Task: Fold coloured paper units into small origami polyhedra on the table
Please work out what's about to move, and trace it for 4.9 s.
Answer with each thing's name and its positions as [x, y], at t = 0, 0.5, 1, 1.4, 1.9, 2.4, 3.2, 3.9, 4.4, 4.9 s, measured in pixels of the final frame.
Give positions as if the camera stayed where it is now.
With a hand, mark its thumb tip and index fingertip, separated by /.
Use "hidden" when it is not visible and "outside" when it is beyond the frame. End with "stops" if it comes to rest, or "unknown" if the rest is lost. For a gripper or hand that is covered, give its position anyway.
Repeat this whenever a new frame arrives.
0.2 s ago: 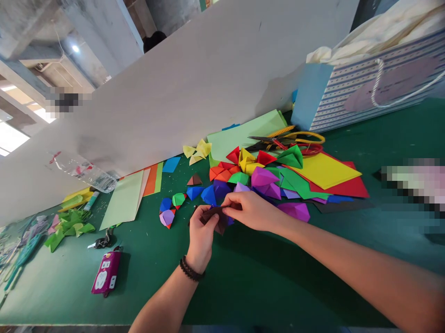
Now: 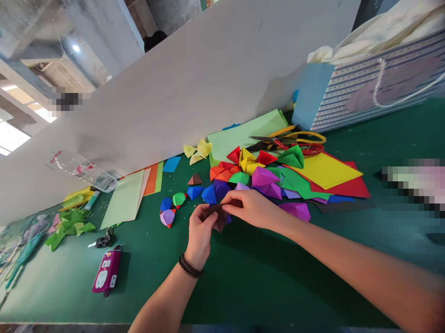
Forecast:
brown and purple origami piece: [220, 216] [220, 209] [223, 213] [222, 220] [226, 220] [226, 214] [220, 217] [227, 221] [231, 225] [233, 225]
left hand: [218, 212]/[214, 209] [210, 212]/[217, 201] [223, 217]/[227, 203] [224, 232]/[230, 210] [226, 229]/[229, 203] [217, 212]/[225, 210] [218, 222]/[219, 212] [221, 220]/[224, 221] [230, 221]/[227, 226] [228, 218]/[232, 224]
right hand: [224, 206]/[223, 210] [231, 200]/[228, 200] [229, 205]/[226, 204] [228, 211]/[223, 210] [228, 215]/[222, 212] [232, 206]/[231, 204] [230, 211]/[227, 211] [229, 217]/[231, 217] [233, 219]/[235, 217] [236, 221]/[238, 219]

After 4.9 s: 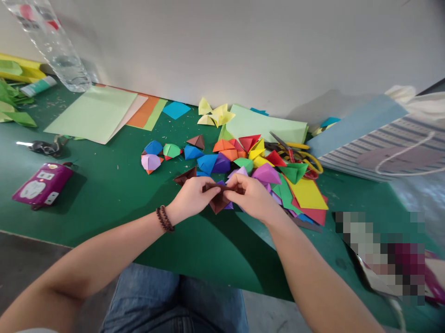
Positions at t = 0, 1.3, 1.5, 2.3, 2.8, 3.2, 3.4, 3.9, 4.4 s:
brown and purple origami piece: [220, 197] [224, 201] [225, 207] [220, 209] [216, 201] [219, 200] [217, 200] [222, 192] [229, 182]
left hand: [219, 189]/[219, 196] [220, 193]/[221, 200] [219, 199]/[222, 205] [215, 200]/[216, 205] [215, 186]/[211, 198] [219, 184]/[214, 194] [218, 184]/[212, 194] [220, 180]/[219, 184] [226, 175]/[222, 180]
right hand: [225, 194]/[228, 193] [229, 187]/[226, 191] [226, 200]/[225, 200] [225, 199]/[224, 200] [221, 187]/[216, 189] [226, 185]/[223, 191] [225, 186]/[223, 192] [232, 179]/[226, 182] [239, 177]/[231, 180]

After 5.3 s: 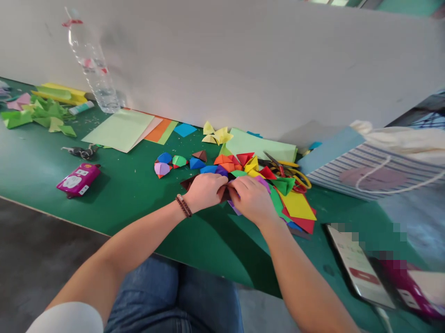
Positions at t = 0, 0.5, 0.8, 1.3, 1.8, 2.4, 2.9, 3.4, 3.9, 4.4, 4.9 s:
brown and purple origami piece: [227, 192] [227, 181] [232, 185] [230, 186] [230, 188] [231, 188] [233, 183] [231, 188] [230, 187] [236, 184] [235, 184]
left hand: [222, 187]/[222, 192] [221, 176]/[221, 182] [224, 182]/[223, 186] [223, 181]/[223, 187] [221, 185]/[218, 191] [226, 184]/[221, 192] [228, 178]/[220, 188] [228, 181]/[231, 180] [229, 179]/[229, 180] [232, 183]/[227, 191] [228, 184]/[223, 191]
right hand: [230, 186]/[229, 191] [236, 179]/[235, 176] [236, 181]/[234, 181] [235, 183]/[233, 184] [232, 184]/[230, 185] [233, 184]/[231, 185] [235, 179]/[235, 176] [234, 183]/[229, 181] [233, 182]/[232, 178] [240, 179]/[238, 173] [240, 178]/[239, 173]

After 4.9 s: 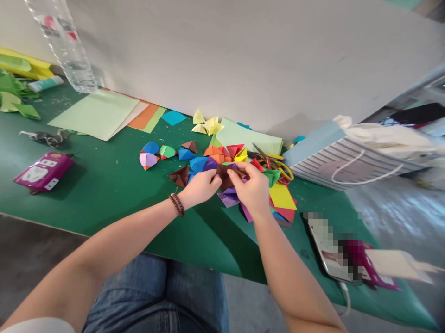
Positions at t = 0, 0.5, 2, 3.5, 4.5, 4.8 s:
brown and purple origami piece: [225, 177] [223, 182] [222, 187] [219, 183] stops
left hand: [218, 177]/[213, 185] [219, 175]/[220, 177] [216, 177]/[222, 180] [219, 175]/[215, 180] stops
right hand: [230, 171]/[229, 166] [222, 177]/[223, 171] [224, 180]/[224, 187] [220, 179]/[216, 182] [221, 181]/[218, 187] [222, 178]/[219, 185]

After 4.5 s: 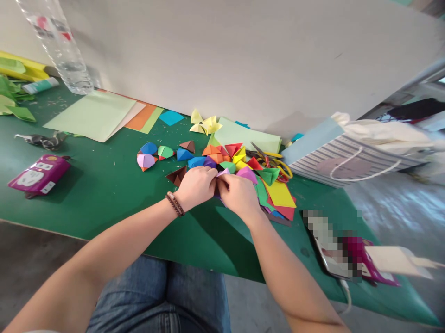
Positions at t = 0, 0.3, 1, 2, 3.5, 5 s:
right hand: [220, 181]/[217, 187] [221, 178]/[218, 185] [224, 175]/[220, 182] [222, 179]/[219, 185] [225, 177]/[221, 182] [226, 173]/[225, 174]

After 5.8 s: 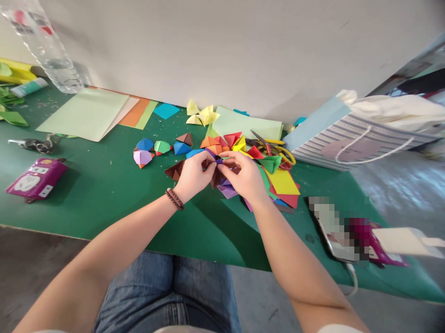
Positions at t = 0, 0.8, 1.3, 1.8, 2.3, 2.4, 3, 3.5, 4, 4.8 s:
right hand: [221, 166]/[219, 160] [223, 167]/[221, 169] [225, 166]/[221, 169] [221, 165]/[218, 166] [224, 165]/[222, 169] [223, 166]/[221, 169] [225, 161]/[222, 170] [222, 166]/[222, 175] [221, 164]/[219, 172] [222, 165]/[220, 169]

